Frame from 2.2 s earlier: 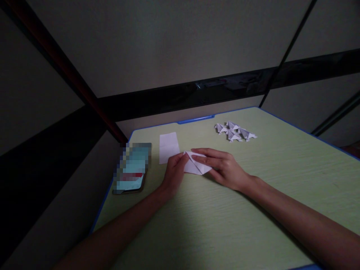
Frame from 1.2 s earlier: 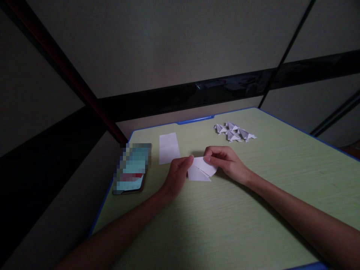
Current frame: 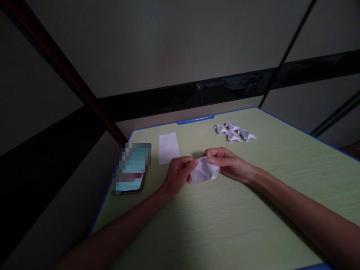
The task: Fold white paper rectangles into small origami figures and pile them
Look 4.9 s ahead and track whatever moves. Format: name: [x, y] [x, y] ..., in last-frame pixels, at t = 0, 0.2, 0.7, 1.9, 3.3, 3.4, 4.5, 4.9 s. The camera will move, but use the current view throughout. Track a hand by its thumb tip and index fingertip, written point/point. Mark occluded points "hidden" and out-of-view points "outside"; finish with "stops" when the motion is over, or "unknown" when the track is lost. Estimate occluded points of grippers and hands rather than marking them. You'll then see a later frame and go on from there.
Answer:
white origami paper, partly folded: [204, 170] [203, 169] [201, 156] [201, 161] [195, 155] [198, 157] [202, 161] [204, 165]
left hand: [200, 160]/[196, 173] [199, 160]/[197, 173] [198, 158]/[200, 165] [198, 161]/[201, 167] [193, 156]/[193, 165] [195, 157]/[195, 167] [199, 160]/[206, 162] [200, 163]/[205, 167]
right hand: [209, 161]/[215, 165] [209, 157]/[210, 162] [203, 158]/[211, 142] [202, 162]/[200, 164] [204, 158]/[209, 149] [203, 158]/[201, 156] [205, 158]/[203, 162] [208, 160]/[200, 158]

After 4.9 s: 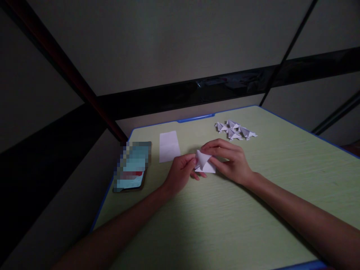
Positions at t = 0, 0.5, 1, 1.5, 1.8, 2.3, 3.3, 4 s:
left hand: [201, 160]/[206, 164] [199, 159]/[206, 161] [201, 163]/[211, 167] [200, 160]/[206, 166] [202, 161]/[207, 168] [205, 158]/[205, 166] [196, 155]/[196, 161] [201, 159]/[201, 162]
right hand: [209, 157]/[200, 155] [207, 164]/[194, 155] [202, 156]/[202, 154] [201, 154]/[217, 161] [202, 155]/[212, 165] [201, 156]/[209, 167] [198, 162]/[205, 161] [203, 155]/[207, 160]

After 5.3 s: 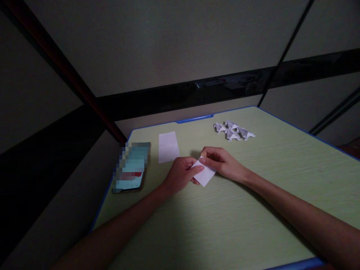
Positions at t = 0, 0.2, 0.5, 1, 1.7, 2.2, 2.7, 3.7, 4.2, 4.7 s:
white origami paper, partly folded: [205, 173] [206, 173] [197, 163] [193, 154] [195, 159] [199, 165] [200, 167] [197, 166] [199, 170] [200, 159]
left hand: [205, 168]/[204, 172] [205, 169]/[203, 173] [196, 156]/[196, 166] [196, 155]/[195, 157] [197, 159]/[196, 163] [201, 162]/[199, 170] [203, 163]/[200, 172] [199, 161]/[197, 170] [202, 165]/[197, 174] [203, 160]/[199, 163]
right hand: [199, 160]/[206, 167] [200, 159]/[207, 165] [200, 156]/[207, 165] [199, 157]/[205, 161] [205, 159]/[198, 157] [202, 160]/[203, 161] [201, 159]/[202, 162] [197, 160]/[203, 163] [197, 159]/[206, 167] [204, 148]/[204, 156]

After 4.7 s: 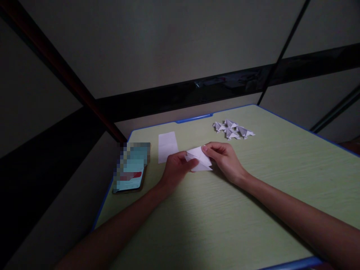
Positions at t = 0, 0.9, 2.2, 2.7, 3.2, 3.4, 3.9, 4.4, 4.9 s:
white origami paper, partly folded: [199, 158] [195, 163] [197, 160] [192, 157] [189, 157] [190, 157] [192, 158] stops
left hand: [201, 160]/[198, 162] [199, 162]/[196, 168] [201, 163]/[204, 168] [196, 161]/[198, 163] [195, 155]/[197, 161] [196, 157]/[198, 161] [198, 159]/[198, 163] [194, 155]/[198, 162] [195, 156]/[199, 165]
right hand: [202, 148]/[203, 155] [200, 159]/[198, 152] [202, 158]/[200, 157] [201, 163]/[199, 162] [198, 161]/[201, 158] [198, 158]/[202, 160] [199, 157]/[201, 160] [201, 159]/[202, 160] [202, 160]/[204, 162]

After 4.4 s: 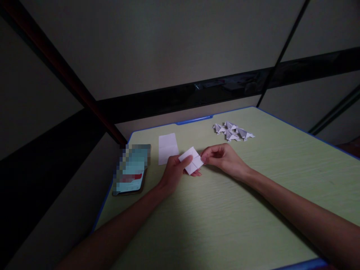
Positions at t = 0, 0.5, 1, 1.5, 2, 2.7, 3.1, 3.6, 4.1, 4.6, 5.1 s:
white origami paper, partly folded: [192, 160] [193, 162] [194, 163] [192, 163] [192, 165] [195, 160] [197, 165] [194, 156] [194, 160] [197, 163] [196, 165]
left hand: [194, 157]/[198, 164] [196, 157]/[199, 167] [201, 163]/[199, 169] [198, 163]/[197, 168] [199, 164]/[198, 170] [200, 162]/[200, 166] [203, 167]/[200, 172] [195, 157]/[194, 162] [195, 158]/[192, 166] [198, 161]/[194, 170] [201, 163]/[196, 171]
right hand: [202, 161]/[203, 162] [202, 162]/[204, 164] [205, 164]/[206, 165] [203, 166]/[205, 165] [198, 165]/[205, 169] [201, 158]/[206, 163] [198, 160]/[209, 168] [199, 162]/[201, 161] [203, 161]/[197, 159] [200, 156]/[202, 160] [199, 157]/[202, 160]

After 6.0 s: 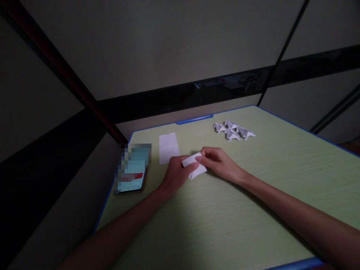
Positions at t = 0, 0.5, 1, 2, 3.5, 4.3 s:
white origami paper, partly folded: [195, 165] [197, 167] [192, 160] [197, 162] [195, 157] [192, 157]
left hand: [199, 163]/[196, 170] [204, 167]/[198, 173] [197, 160]/[191, 166] [202, 166]/[201, 167] [197, 158]/[200, 156] [197, 157]/[196, 158]
right hand: [196, 159]/[203, 164] [198, 160]/[205, 165] [199, 166]/[203, 164] [202, 166]/[203, 155] [203, 161]/[202, 163] [200, 160]/[202, 162]

